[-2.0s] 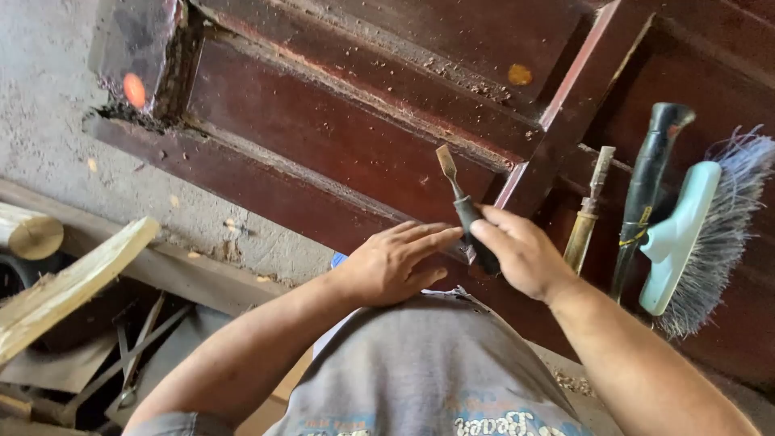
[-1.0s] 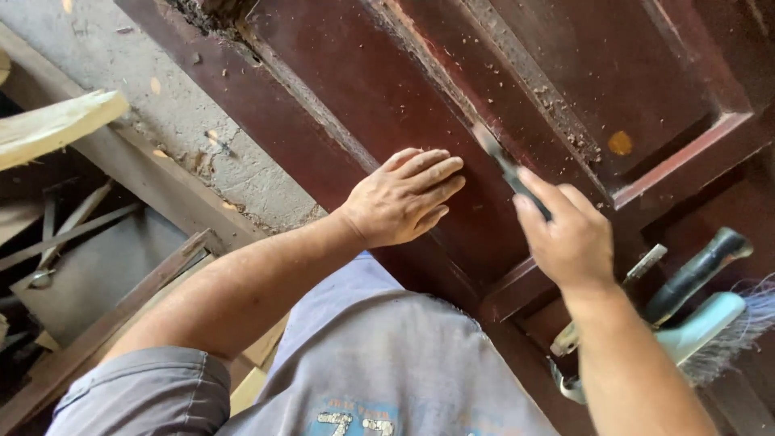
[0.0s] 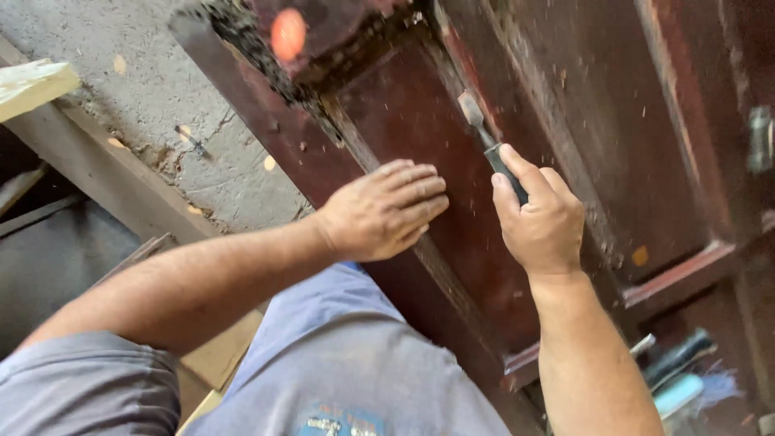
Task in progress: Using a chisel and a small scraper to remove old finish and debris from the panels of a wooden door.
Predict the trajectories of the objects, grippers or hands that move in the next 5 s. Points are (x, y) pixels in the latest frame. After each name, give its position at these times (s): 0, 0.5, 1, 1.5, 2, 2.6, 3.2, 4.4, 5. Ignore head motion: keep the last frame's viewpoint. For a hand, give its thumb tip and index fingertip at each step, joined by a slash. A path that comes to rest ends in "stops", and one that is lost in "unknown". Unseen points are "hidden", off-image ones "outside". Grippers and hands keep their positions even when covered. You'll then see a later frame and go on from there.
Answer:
black-handled chisel: (494, 150) (467, 100) (476, 117) (515, 188) (511, 181) (519, 192) (514, 177) (524, 285) (484, 308)
left hand: (430, 227)/(446, 202) (425, 221)/(439, 203) (425, 220)/(442, 194) (489, 229)/(512, 169) (493, 220)/(509, 157) (484, 230)/(514, 174) (487, 221)/(508, 159) (489, 253)/(501, 235) (471, 339)/(471, 307)
right hand: (500, 175)/(503, 150) (477, 124)/(479, 95) (487, 150)/(489, 120) (518, 211)/(521, 187) (511, 193)/(517, 168) (524, 215)/(526, 189) (520, 199)/(521, 172) (523, 318)/(539, 293) (452, 374)/(478, 330)

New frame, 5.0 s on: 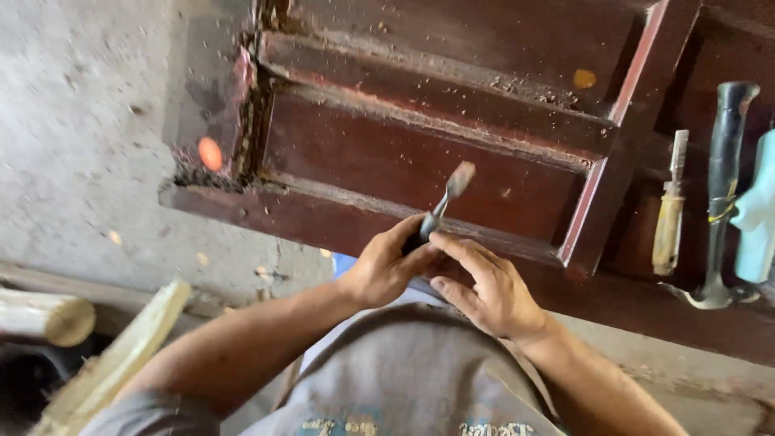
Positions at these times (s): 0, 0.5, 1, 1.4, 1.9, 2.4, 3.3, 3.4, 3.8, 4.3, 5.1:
black-handled chisel: (432, 219) (321, 177) (274, 71) (305, 80) (318, 80) (320, 82) (360, 93) (353, 90) (373, 104) (376, 105) (402, 113)
left hand: (443, 249)/(440, 228) (316, 201)/(326, 192) (269, 79)/(269, 76) (299, 98)/(299, 92) (313, 94)/(311, 92) (319, 95)/(309, 98) (356, 105)/(356, 98) (346, 99)/(348, 98) (372, 119)/(371, 113) (374, 117)/(371, 113) (398, 129)/(399, 122)
right hand: (436, 282)/(431, 237) (318, 187)/(304, 176) (255, 85)/(258, 64) (294, 93)/(301, 77) (308, 95)/(314, 82) (310, 97)/(315, 87) (349, 106)/(357, 94) (343, 105)/(350, 96) (368, 119)/(378, 108) (372, 120)/(382, 114) (395, 128)/(404, 120)

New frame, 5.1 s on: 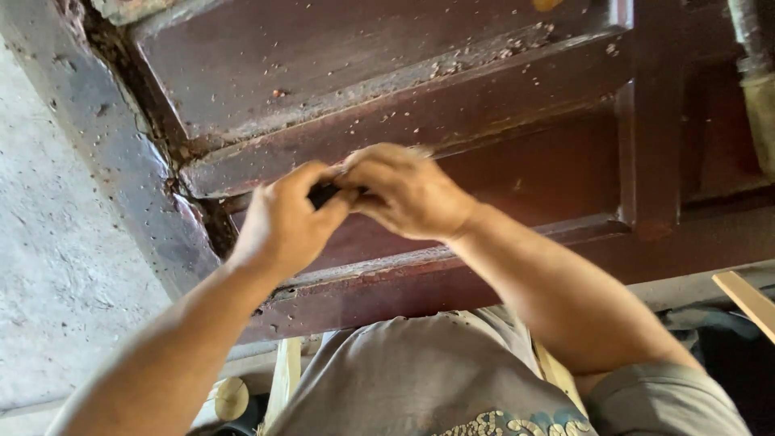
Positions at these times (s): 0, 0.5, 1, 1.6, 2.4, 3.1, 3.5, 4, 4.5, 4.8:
black-handled chisel: (344, 184) (362, 181) (430, 159) (511, 144) (570, 131) (365, 225) (241, 181) (279, 130) (330, 104) (357, 91)
left hand: (349, 204)/(348, 192) (372, 202)/(368, 191) (433, 171)/(426, 163) (510, 159)/(503, 151) (559, 145)/(574, 127) (354, 256)/(346, 229) (233, 205)/(222, 176) (271, 152)/(272, 124) (319, 116)/(323, 94) (344, 104)/(345, 82)
right hand: (345, 206)/(349, 193) (361, 203)/(367, 190) (428, 183)/(438, 170) (513, 170)/(522, 149) (531, 205)/(561, 150) (543, 187)/(553, 157) (574, 101)/(604, 58) (541, 105)/(605, 45) (553, 97)/(612, 36) (554, 97)/(616, 31)

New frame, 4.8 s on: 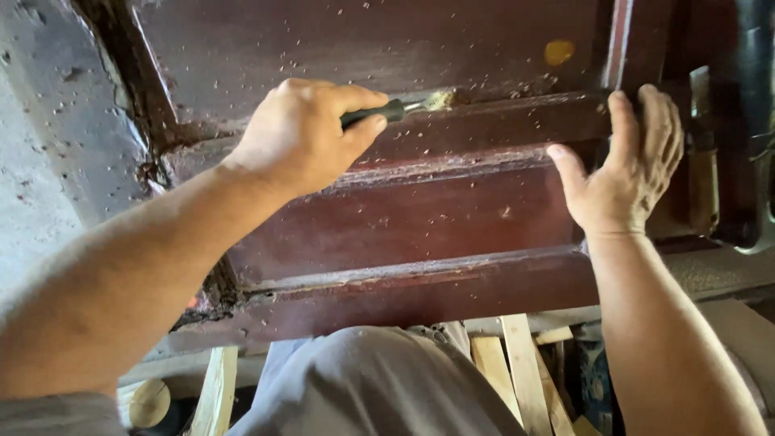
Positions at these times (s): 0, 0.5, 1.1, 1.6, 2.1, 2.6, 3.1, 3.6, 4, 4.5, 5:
black-handled chisel: (394, 110) (409, 107) (378, 118) (457, 105) (407, 115) (436, 107) (462, 112) (526, 93) (537, 90) (562, 92) (572, 92)
left hand: (382, 121)/(381, 98) (399, 123)/(397, 102) (368, 133)/(368, 110) (448, 112)/(442, 95) (394, 130)/(391, 106) (430, 121)/(425, 97) (453, 122)/(446, 102) (524, 106)/(515, 84) (535, 100)/(524, 78) (561, 97)/(545, 78) (567, 99)/(556, 82)
right hand: (554, 141)/(615, 96) (555, 142)/(619, 96) (552, 142)/(618, 98) (556, 145)/(618, 96) (559, 146)/(623, 96) (559, 145)/(626, 94) (558, 147)/(626, 97) (558, 143)/(649, 94) stops

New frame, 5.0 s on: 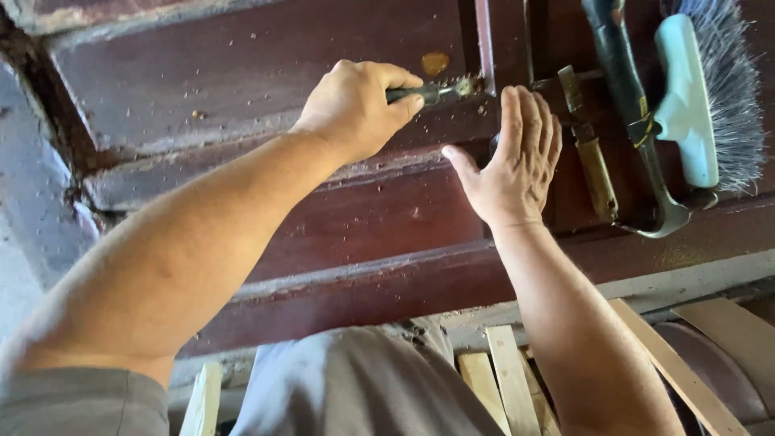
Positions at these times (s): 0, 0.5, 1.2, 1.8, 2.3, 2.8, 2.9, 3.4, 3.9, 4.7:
black-handled chisel: (429, 93) (305, 205) (330, 257) (392, 117) (360, 119) (323, 131) (283, 139) (314, 136) (245, 138) (180, 155)
left hand: (419, 98)/(418, 87) (288, 232)/(288, 207) (323, 350)/(297, 309) (263, 275)/(238, 256) (267, 271)/(244, 251) (260, 276)/(239, 256) (260, 277)/(235, 259) (256, 281)/(230, 263) (241, 287)/(226, 268) (225, 289)/(214, 272)
right hand: (447, 146)/(512, 90) (451, 147)/(499, 98) (318, 289)/(328, 262) (412, 127)/(401, 102) (376, 121)/(367, 103) (342, 140)/(332, 121) (297, 144)/(287, 128) (348, 151)/(323, 123) (272, 145)/(251, 133) (206, 160)/(183, 150)

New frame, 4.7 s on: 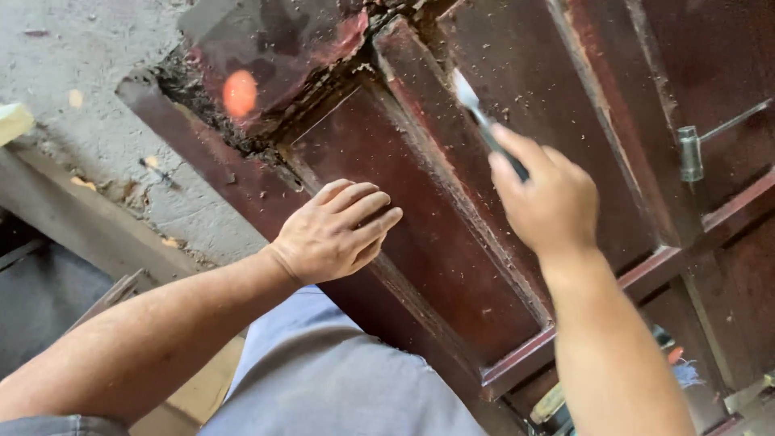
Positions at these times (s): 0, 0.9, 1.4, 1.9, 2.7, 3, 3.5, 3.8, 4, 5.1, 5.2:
black-handled chisel: (487, 128) (478, 118) (465, 100) (458, 87) (447, 79) (467, 111) (488, 146) (484, 135) (471, 112) (483, 153) (482, 188)
left hand: (387, 231)/(400, 214) (382, 237)/(394, 216) (377, 234)/(388, 217) (376, 234)/(386, 217) (372, 233)/(382, 218) (371, 234)/(379, 220) (381, 236)/(393, 222) (386, 238)/(398, 224) stops
right hand: (495, 156)/(495, 133) (484, 149)/(485, 123) (473, 130)/(475, 102) (463, 114)/(464, 86) (455, 110)/(457, 79) (476, 140)/(478, 111) (493, 177)/(497, 150) (487, 157)/(489, 132) (473, 142)/(478, 115) (489, 182)/(494, 156) (489, 219)/(492, 197)

